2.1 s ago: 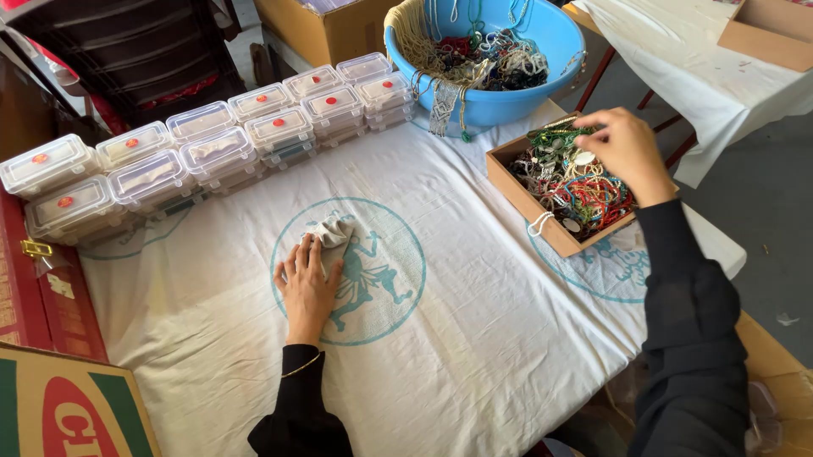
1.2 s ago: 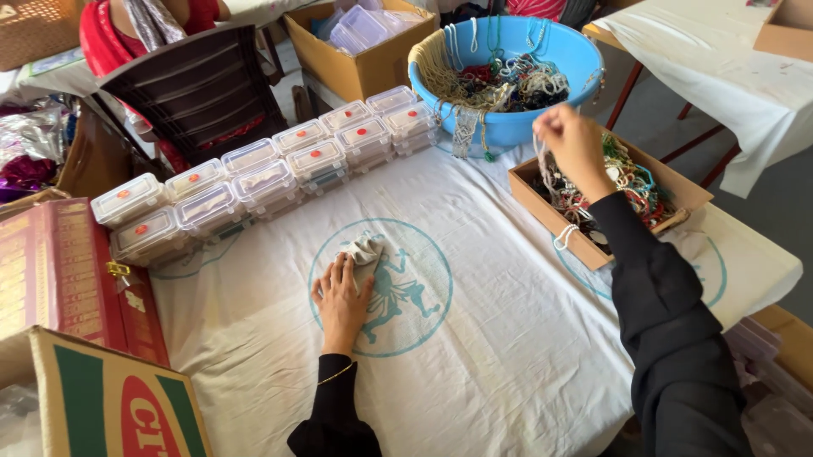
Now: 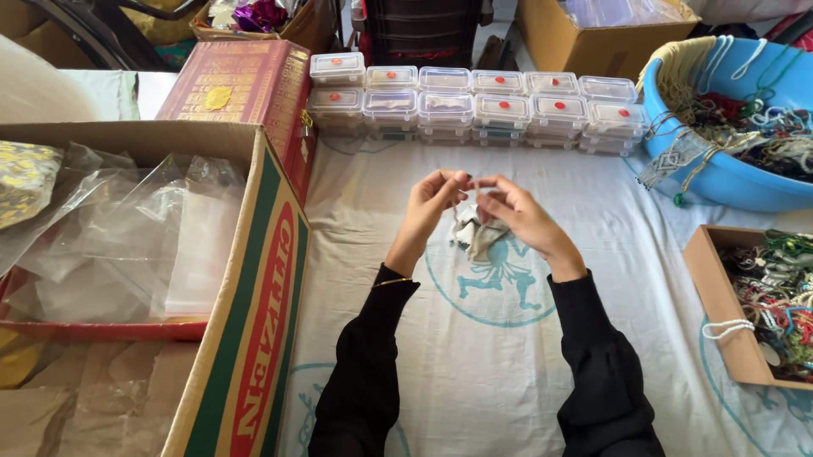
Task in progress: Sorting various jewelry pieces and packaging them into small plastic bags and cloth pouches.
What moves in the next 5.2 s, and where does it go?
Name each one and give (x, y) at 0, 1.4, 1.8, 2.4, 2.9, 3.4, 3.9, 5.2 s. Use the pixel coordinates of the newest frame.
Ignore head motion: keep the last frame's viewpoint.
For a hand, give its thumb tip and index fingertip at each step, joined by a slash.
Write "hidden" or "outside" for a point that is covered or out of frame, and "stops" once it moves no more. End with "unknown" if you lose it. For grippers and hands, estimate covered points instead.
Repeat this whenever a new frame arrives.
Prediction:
pale pink bead necklace: (467, 197) (490, 195) (492, 198) (463, 201) (474, 191) (486, 193) (487, 189) (420, 205)
small grey-white cloth: (478, 232) (478, 232) (478, 232) (478, 232) (478, 232) (478, 232) (478, 232) (491, 221)
left hand: (459, 177)/(467, 180) (429, 192)/(430, 186) (452, 212)/(445, 215) (421, 175)/(421, 173) (410, 171)/(405, 153) (433, 194)/(434, 173) (429, 187)/(430, 186) (414, 171)/(412, 167)
right hand: (479, 202)/(469, 190) (545, 169)/(541, 160) (541, 172)/(538, 159) (506, 230)/(501, 217) (535, 195)/(532, 177) (541, 193)/(543, 176) (550, 185)/(549, 174) (482, 226)/(482, 221)

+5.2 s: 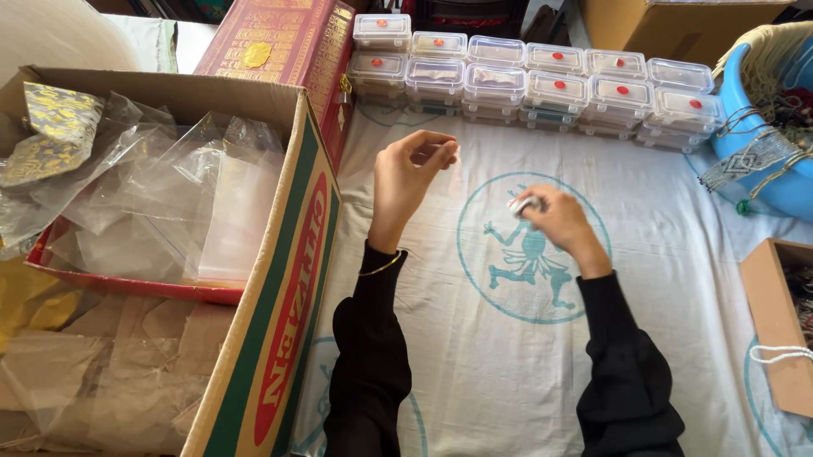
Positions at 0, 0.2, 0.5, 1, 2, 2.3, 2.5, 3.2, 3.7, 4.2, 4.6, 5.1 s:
pale pink bead necklace: (456, 184) (502, 171) (498, 184) (485, 180) (521, 182) (557, 215) (540, 221) (524, 225) (532, 223) (529, 218) (547, 213) (520, 219)
small grey-white cloth: (525, 204) (538, 195) (517, 221) (540, 233) (595, 207) (628, 220) (653, 183) (556, 165) (570, 207) (572, 204) (503, 224) (554, 207)
left hand: (453, 146)/(452, 141) (488, 175)/(487, 169) (496, 171)/(495, 164) (454, 145)/(452, 144) (464, 175)/(464, 171) (504, 224)/(504, 218) (496, 239)/(498, 230) (499, 243)/(493, 237) (496, 239)/(487, 237) (492, 235)/(483, 233) stops
right hand: (517, 211)/(517, 205) (535, 176)/(522, 167) (503, 207)/(497, 212) (522, 220)/(512, 222) (578, 199)/(583, 195) (611, 212)/(616, 208) (642, 171)/(663, 170) (539, 171)/(544, 160) (579, 212)/(569, 205) (579, 210)/(569, 201) (510, 235)/(497, 219) (557, 213)/(549, 204)

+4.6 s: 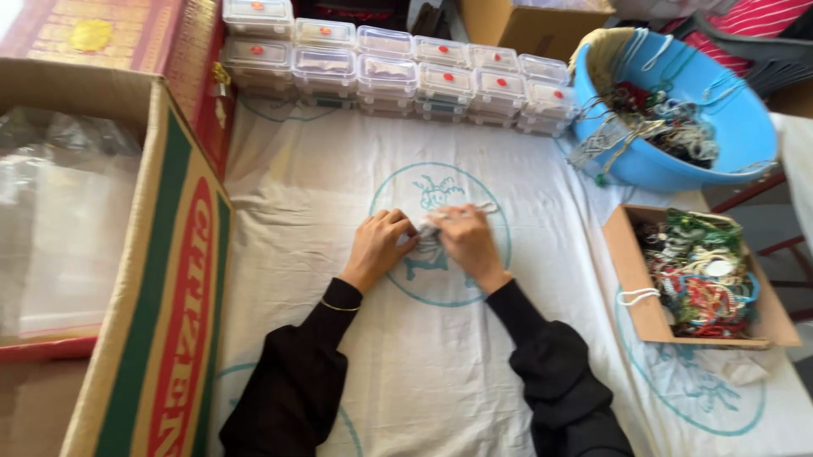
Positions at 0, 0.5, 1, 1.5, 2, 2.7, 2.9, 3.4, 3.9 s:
pale pink bead necklace: (467, 211) (444, 219) (442, 222) (445, 218) (474, 208) (453, 216) (454, 217) (459, 217) (453, 222)
small grey-white cloth: (431, 227) (472, 206) (459, 201) (469, 206) (422, 229) (490, 197) (495, 206) (507, 211) (501, 211)
left hand: (417, 237)/(410, 234) (419, 233)/(411, 233) (423, 235)/(412, 233) (421, 234)/(409, 234) (416, 235)/(408, 230) (418, 226)/(411, 220) stops
right hand: (437, 235)/(423, 221) (475, 209)/(467, 201) (467, 209)/(459, 195) (474, 207)/(467, 196) (431, 234)/(421, 217) (493, 205)/(483, 191) (504, 208)/(488, 196) (503, 218)/(501, 207) (497, 221)/(500, 202)

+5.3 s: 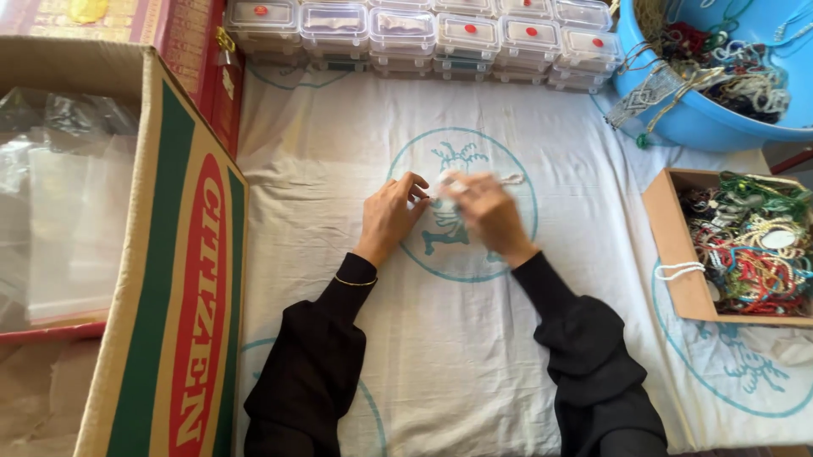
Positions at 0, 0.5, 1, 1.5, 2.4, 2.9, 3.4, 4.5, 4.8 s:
pale pink bead necklace: (489, 183) (474, 184) (473, 187) (470, 187) (471, 184) (455, 192) (473, 183) (502, 178) (496, 181)
small grey-white cloth: (450, 188) (545, 170) (521, 177) (520, 178) (515, 167) (485, 178) (467, 185) (468, 208) (477, 201)
left hand: (427, 200)/(422, 187) (427, 200)/(423, 194) (427, 199)/(421, 193) (424, 193)/(425, 186) (429, 202)/(424, 201) (431, 204)/(422, 205) (445, 217)/(449, 186) (449, 214)/(451, 196) (440, 213)/(450, 201)
right hand: (467, 186)/(450, 178) (544, 170)/(536, 167) (516, 180)/(516, 170) (517, 181)/(517, 171) (521, 172)/(509, 169) (494, 183)/(482, 181) (472, 197)/(461, 184) (472, 207)/(467, 199) (483, 197)/(474, 191)

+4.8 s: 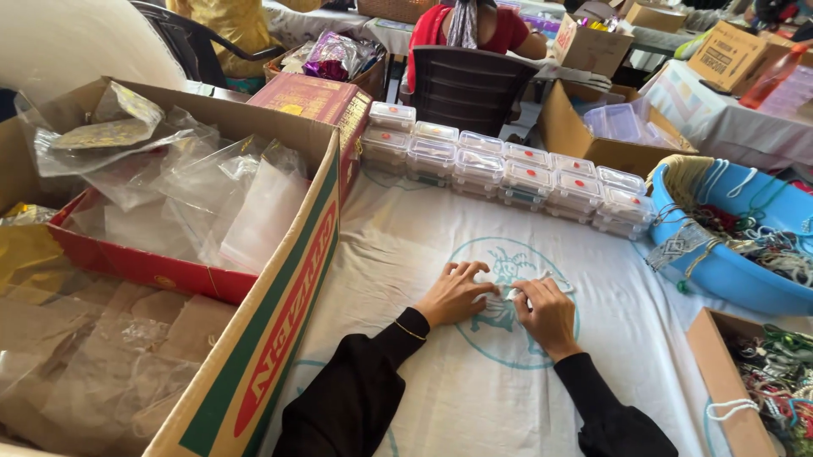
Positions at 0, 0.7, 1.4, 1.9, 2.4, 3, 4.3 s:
pale pink bead necklace: (536, 282) (528, 278) (523, 275) (500, 285) (515, 283) stops
small grey-white cloth: (518, 294) (496, 286) (494, 281) (504, 276) (543, 275) (559, 278) (550, 277)
left hand: (484, 302)/(494, 293) (488, 298)/(480, 289) (479, 290)/(484, 272) (481, 288)/(487, 271) (481, 287)/(486, 272) (480, 287)/(486, 272) (484, 289)/(478, 289)
right hand: (524, 292)/(517, 286) (495, 297)/(496, 286) (505, 293)/(494, 283) (521, 280)/(514, 271) (550, 280)/(546, 279) (573, 285)/(566, 284) (549, 278)/(547, 271)

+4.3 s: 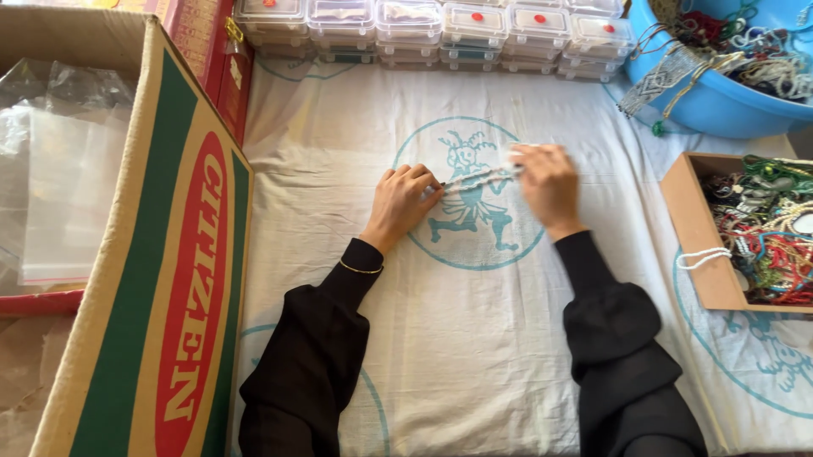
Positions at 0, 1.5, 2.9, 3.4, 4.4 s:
pale pink bead necklace: (476, 179) (467, 189) (470, 183) (459, 187) (475, 182)
small grey-white cloth: (516, 161) (489, 168) (503, 159) (484, 177) (512, 164)
right hand: (515, 162)/(512, 155) (496, 172)/(485, 157) (508, 169)/(501, 160) (485, 184)/(483, 177) (523, 170)/(516, 168)

